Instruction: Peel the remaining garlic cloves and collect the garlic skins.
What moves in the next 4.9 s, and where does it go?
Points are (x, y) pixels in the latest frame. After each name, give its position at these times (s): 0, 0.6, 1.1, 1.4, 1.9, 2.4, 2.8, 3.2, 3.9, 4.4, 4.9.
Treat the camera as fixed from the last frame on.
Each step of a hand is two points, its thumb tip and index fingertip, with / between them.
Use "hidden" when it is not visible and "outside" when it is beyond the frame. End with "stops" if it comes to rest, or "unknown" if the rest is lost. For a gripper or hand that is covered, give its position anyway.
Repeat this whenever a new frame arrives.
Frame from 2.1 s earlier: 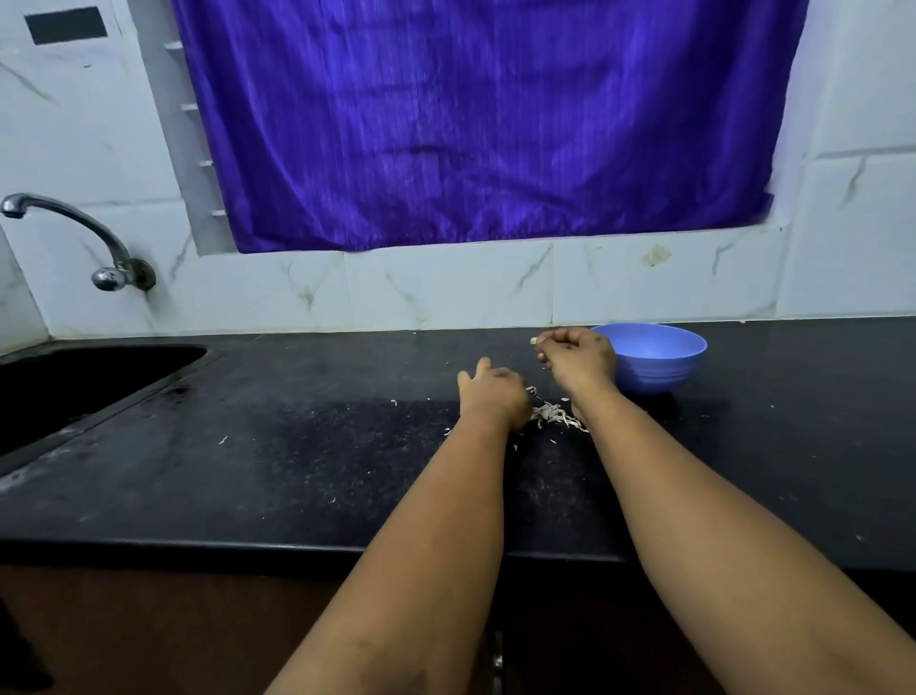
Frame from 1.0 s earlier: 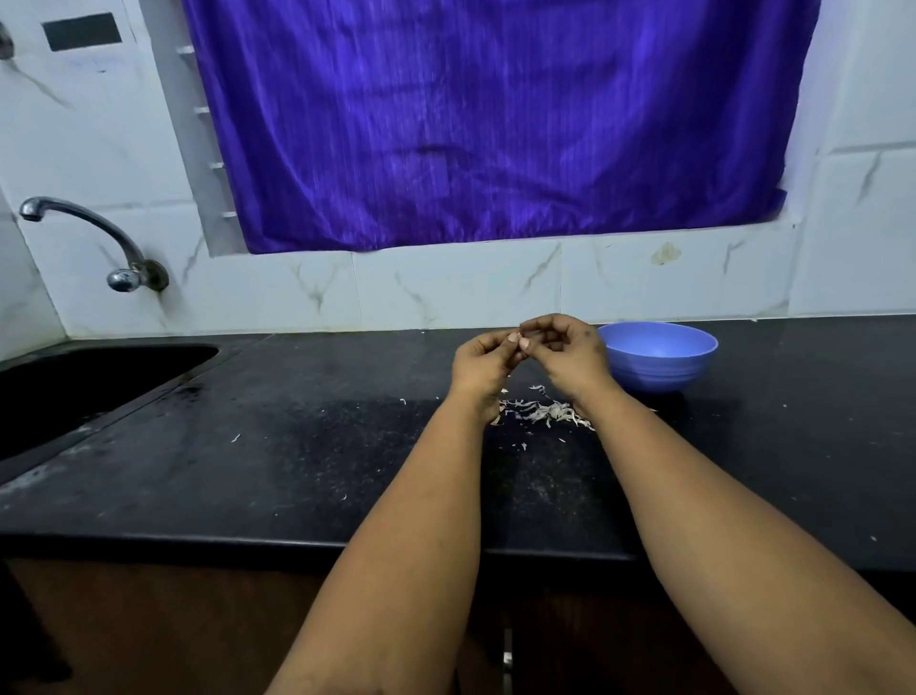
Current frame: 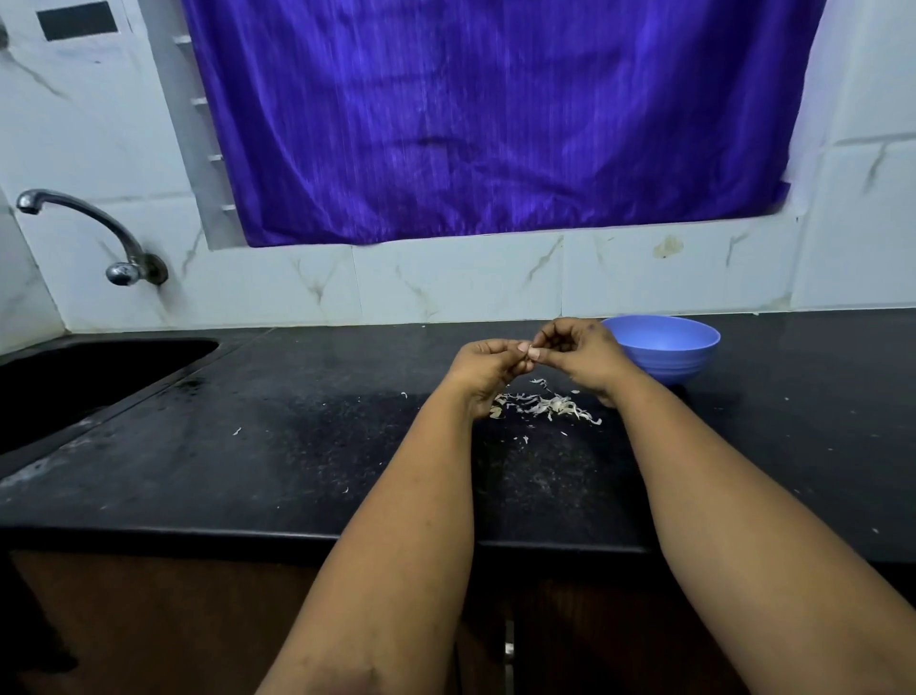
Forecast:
garlic clove: (528, 348) (520, 340) (531, 337) (533, 339) (532, 339) (526, 328) (519, 323) (528, 327) (530, 329) (521, 323) (529, 330)
left hand: (527, 351)/(532, 351) (518, 341)/(525, 339) (530, 349)/(531, 334) (532, 349)/(534, 339) (531, 348)/(531, 340) (527, 334)/(525, 326) (525, 329)/(521, 322) (532, 333)/(530, 327) (525, 330)/(527, 324) (520, 327)/(522, 318) (530, 333)/(531, 325)
right hand: (528, 357)/(535, 348) (531, 342)/(540, 333) (529, 339)/(538, 333) (531, 340)/(538, 336) (530, 339)/(531, 338) (534, 330)/(534, 331) (535, 329)/(540, 315) (531, 328)/(536, 321) (535, 330)/(539, 323) (547, 334)/(537, 332) (553, 326)/(536, 324)

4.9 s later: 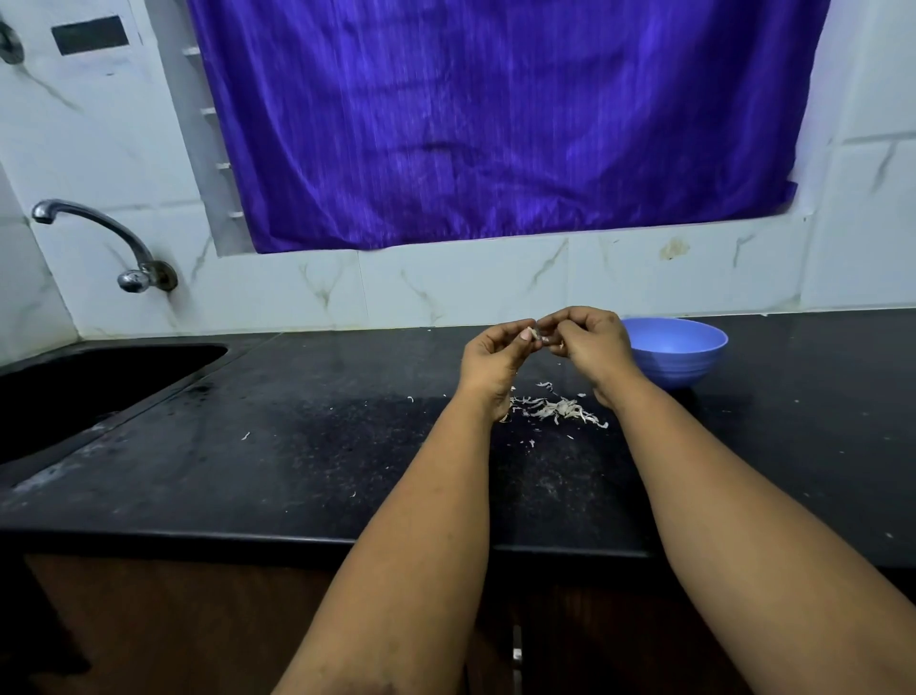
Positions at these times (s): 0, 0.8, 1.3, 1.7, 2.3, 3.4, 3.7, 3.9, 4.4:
right hand: (558, 329)/(541, 327) (541, 336)/(546, 328) (550, 333)/(553, 334) (548, 329)/(545, 323) (539, 342)/(544, 339) (539, 337)/(539, 340) (540, 337)/(541, 342) (543, 336)/(547, 340) (558, 334)/(565, 324)

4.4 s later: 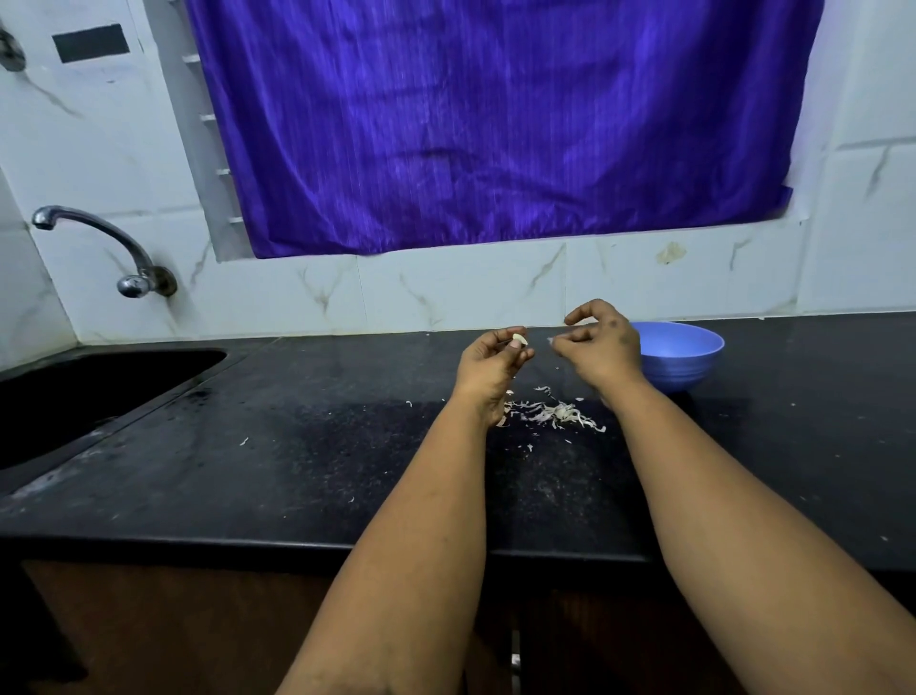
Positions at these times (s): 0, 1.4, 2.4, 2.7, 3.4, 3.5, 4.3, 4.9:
right hand: (556, 339)/(562, 328) (548, 336)/(535, 334) (535, 348)/(542, 340) (535, 346)/(538, 345) (530, 346)/(535, 351) (530, 347)/(535, 351) (529, 348)/(531, 347) (546, 347)/(538, 336)

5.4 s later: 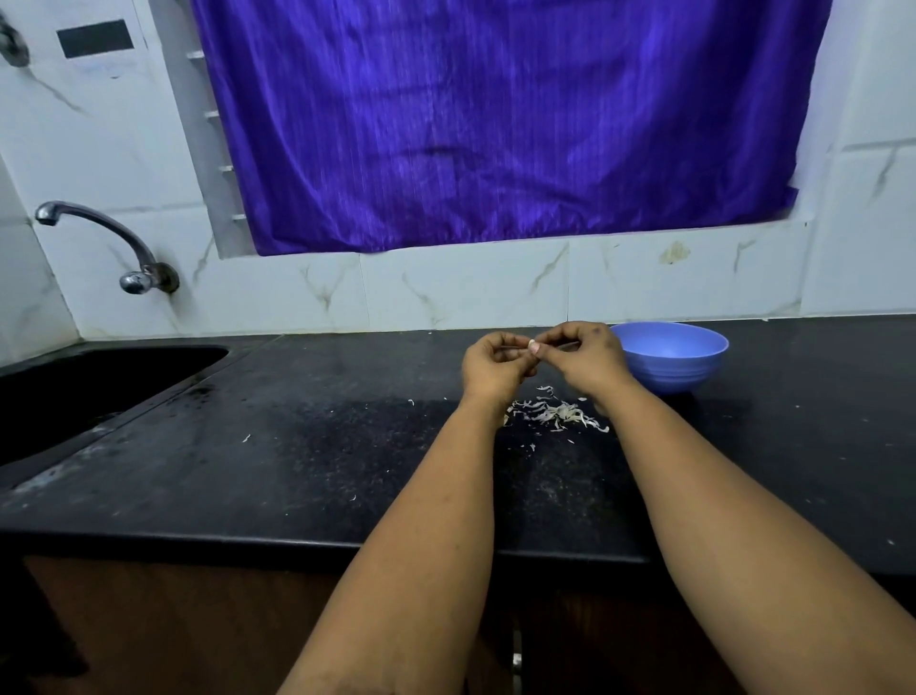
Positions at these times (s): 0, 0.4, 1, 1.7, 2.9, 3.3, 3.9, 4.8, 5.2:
right hand: (529, 346)/(536, 343) (534, 345)/(543, 349) (537, 340)/(539, 344) (554, 343)/(551, 336) (543, 334)/(550, 333) (542, 344)/(538, 334) (546, 341)/(541, 333) (539, 338)/(539, 341) (536, 340)/(546, 346)

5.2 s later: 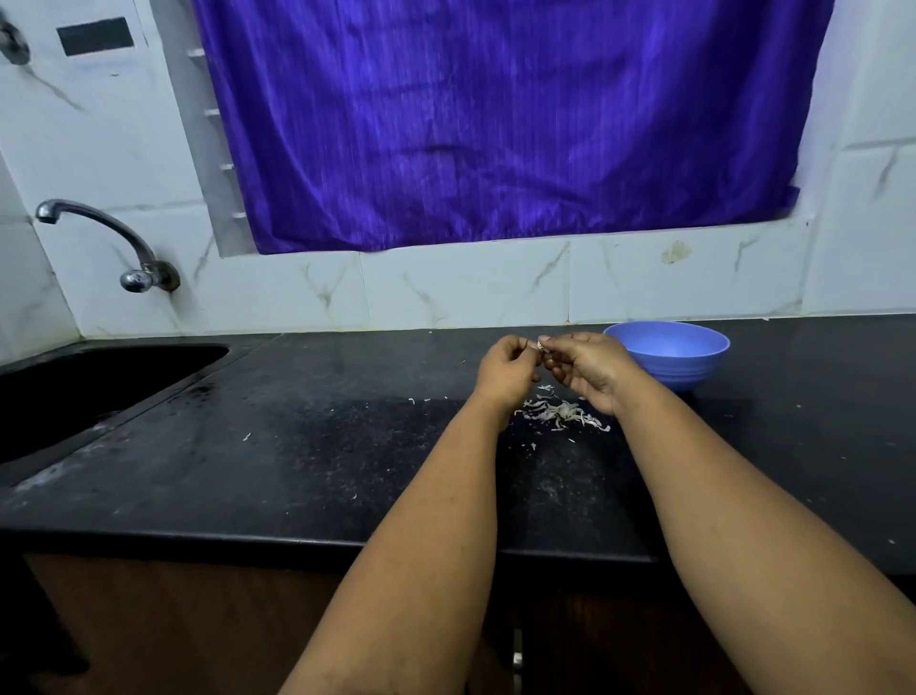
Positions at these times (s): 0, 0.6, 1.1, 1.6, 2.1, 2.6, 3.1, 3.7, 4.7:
garlic clove: (538, 344) (556, 336) (553, 348) (541, 351) (542, 345) (621, 315) hidden hidden hidden
pile of garlic skins: (560, 413) (560, 413) (560, 413) (560, 413) (560, 413) (560, 413) (576, 414) (538, 410) (512, 409)
left hand: (534, 345)/(538, 354) (527, 354)/(537, 379) (540, 376)/(532, 359) (535, 348)/(537, 350) (533, 345)/(533, 355) (540, 340)/(538, 371) (566, 412)/(561, 406) (505, 389)/(518, 388) (465, 393)/(466, 389)
right hand: (537, 339)/(547, 345) (556, 329)/(553, 337) (553, 352)/(550, 343) (537, 351)/(550, 333) (559, 332)/(554, 327) (611, 311)/(602, 306) (624, 315)/(606, 302) (566, 425)/(564, 414) (514, 406)/(514, 406)

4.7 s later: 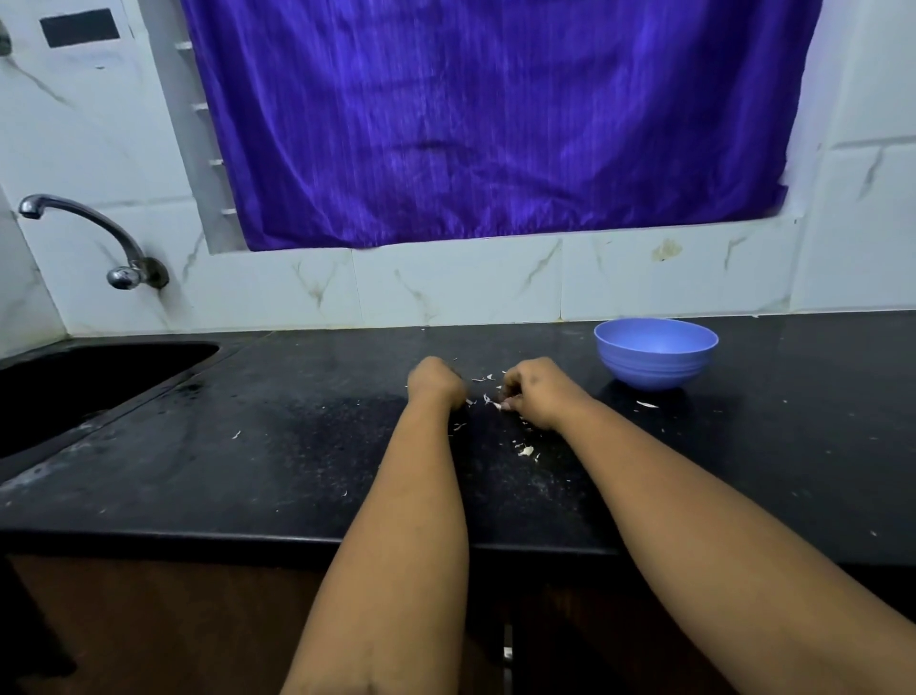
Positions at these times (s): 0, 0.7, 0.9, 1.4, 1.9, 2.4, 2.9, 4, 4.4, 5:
pile of garlic skins: (504, 406) (520, 408) (523, 411) (510, 411) (491, 404) (510, 401) (503, 399) (500, 406) (498, 409) (520, 428)
left hand: (457, 390)/(458, 386) (474, 383)/(456, 368) (460, 396)/(402, 387) (490, 344)/(469, 380) (420, 334)/(402, 366) (489, 356)/(452, 375) (430, 372)/(400, 373) (432, 360)/(422, 345) (461, 345)/(446, 352) (490, 371)/(450, 346)
right hand: (506, 402)/(506, 402) (537, 392)/(511, 394) (589, 398)/(578, 391) (484, 442)/(534, 389) (463, 373)/(515, 347) (548, 404)/(627, 392) (517, 388)/(555, 367) (468, 357)/(462, 359) (464, 366)/(459, 386) (558, 380)/(533, 378)

